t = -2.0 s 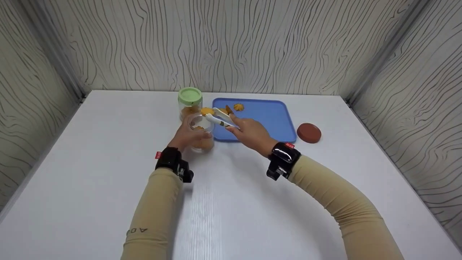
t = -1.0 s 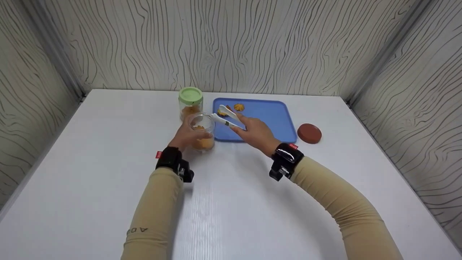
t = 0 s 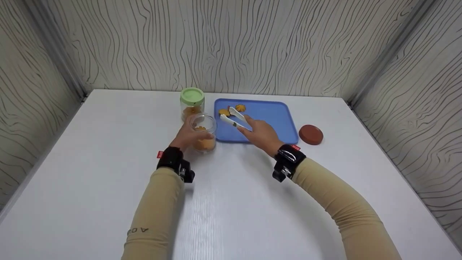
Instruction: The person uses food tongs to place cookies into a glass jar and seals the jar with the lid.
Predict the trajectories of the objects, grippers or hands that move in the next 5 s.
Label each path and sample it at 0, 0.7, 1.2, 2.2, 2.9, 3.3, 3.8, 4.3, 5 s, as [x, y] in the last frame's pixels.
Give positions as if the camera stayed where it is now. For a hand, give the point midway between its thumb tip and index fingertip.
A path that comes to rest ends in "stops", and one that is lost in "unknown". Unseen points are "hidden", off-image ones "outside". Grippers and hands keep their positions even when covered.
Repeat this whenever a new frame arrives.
round golden cookie: [224, 113] [224, 113] [224, 113] [224, 113] [224, 113] [224, 113] [223, 113] [225, 116] [230, 124]
right hand: [247, 127] [249, 128] [248, 130] [244, 129] [241, 128] [240, 128] [237, 129] [240, 134] [245, 141]

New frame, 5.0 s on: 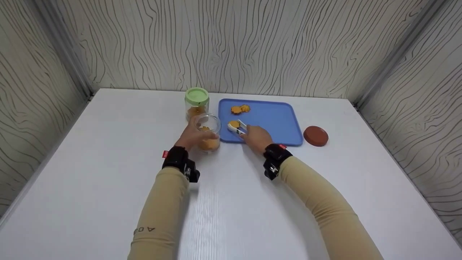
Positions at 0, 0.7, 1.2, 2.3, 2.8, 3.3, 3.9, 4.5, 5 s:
white food tongs: [239, 129] [246, 126] [247, 121] [241, 120] [235, 121] [226, 123] [221, 125] [233, 122] [243, 124]
round golden cookie: [235, 124] [240, 120] [238, 114] [231, 111] [223, 112] [215, 116] hidden hidden hidden
right hand: [249, 142] [256, 135] [257, 130] [251, 127] [245, 128] [236, 131] [232, 132] [244, 131] [254, 132]

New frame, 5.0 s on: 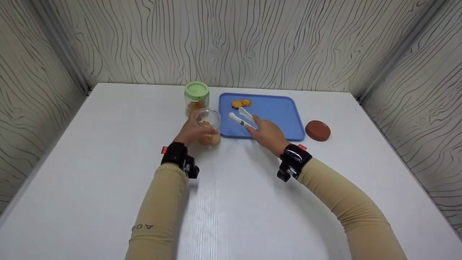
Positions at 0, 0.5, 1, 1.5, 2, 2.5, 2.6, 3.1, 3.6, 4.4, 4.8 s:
white food tongs: [244, 119] [245, 120] [245, 121] [248, 120] [247, 118] [243, 113] [243, 112] [242, 110] [243, 110] [248, 114] [251, 115]
right hand: [255, 127] [257, 130] [257, 130] [260, 133] [259, 132] [254, 126] [254, 125] [253, 123] [253, 122] [260, 125] [264, 124]

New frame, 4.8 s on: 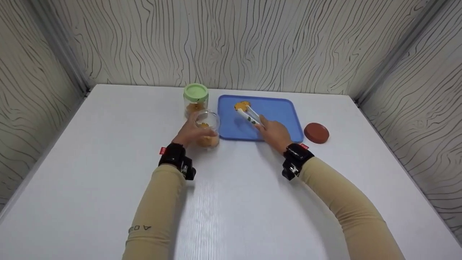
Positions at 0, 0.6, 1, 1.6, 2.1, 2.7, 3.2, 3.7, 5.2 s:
white food tongs: [250, 117] [249, 118] [246, 118] [233, 121] [225, 123] [230, 122] [236, 121] [242, 119] [258, 119]
scalloped golden cookie: [240, 106] [238, 107] [232, 108] [216, 110] [207, 114] hidden hidden hidden hidden
right hand: [263, 126] [262, 128] [259, 128] [246, 131] [239, 132] [244, 132] [249, 131] [255, 129] [270, 130]

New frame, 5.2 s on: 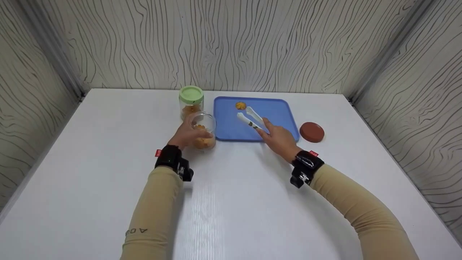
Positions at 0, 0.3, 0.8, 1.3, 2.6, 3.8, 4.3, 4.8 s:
white food tongs: [253, 120] [254, 121] [256, 121] [254, 120] [248, 113] [248, 110] [251, 113] [255, 113]
right hand: [266, 130] [267, 130] [269, 133] [266, 133] [259, 128] [259, 123] [262, 124] [267, 124]

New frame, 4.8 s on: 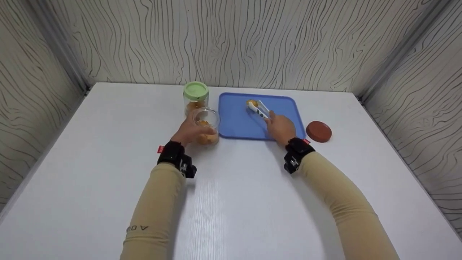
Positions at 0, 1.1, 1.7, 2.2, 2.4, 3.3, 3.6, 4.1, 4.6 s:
white food tongs: [261, 110] [261, 115] [262, 113] [256, 112] [254, 113] [232, 117] [229, 117] [232, 117] [237, 116]
swirled golden cookie: [253, 104] [252, 106] [250, 105] [243, 102] [240, 102] [215, 107] [211, 107] hidden hidden
right hand: [273, 122] [276, 126] [277, 126] [272, 126] [269, 126] [250, 129] [246, 129] [248, 129] [254, 129]

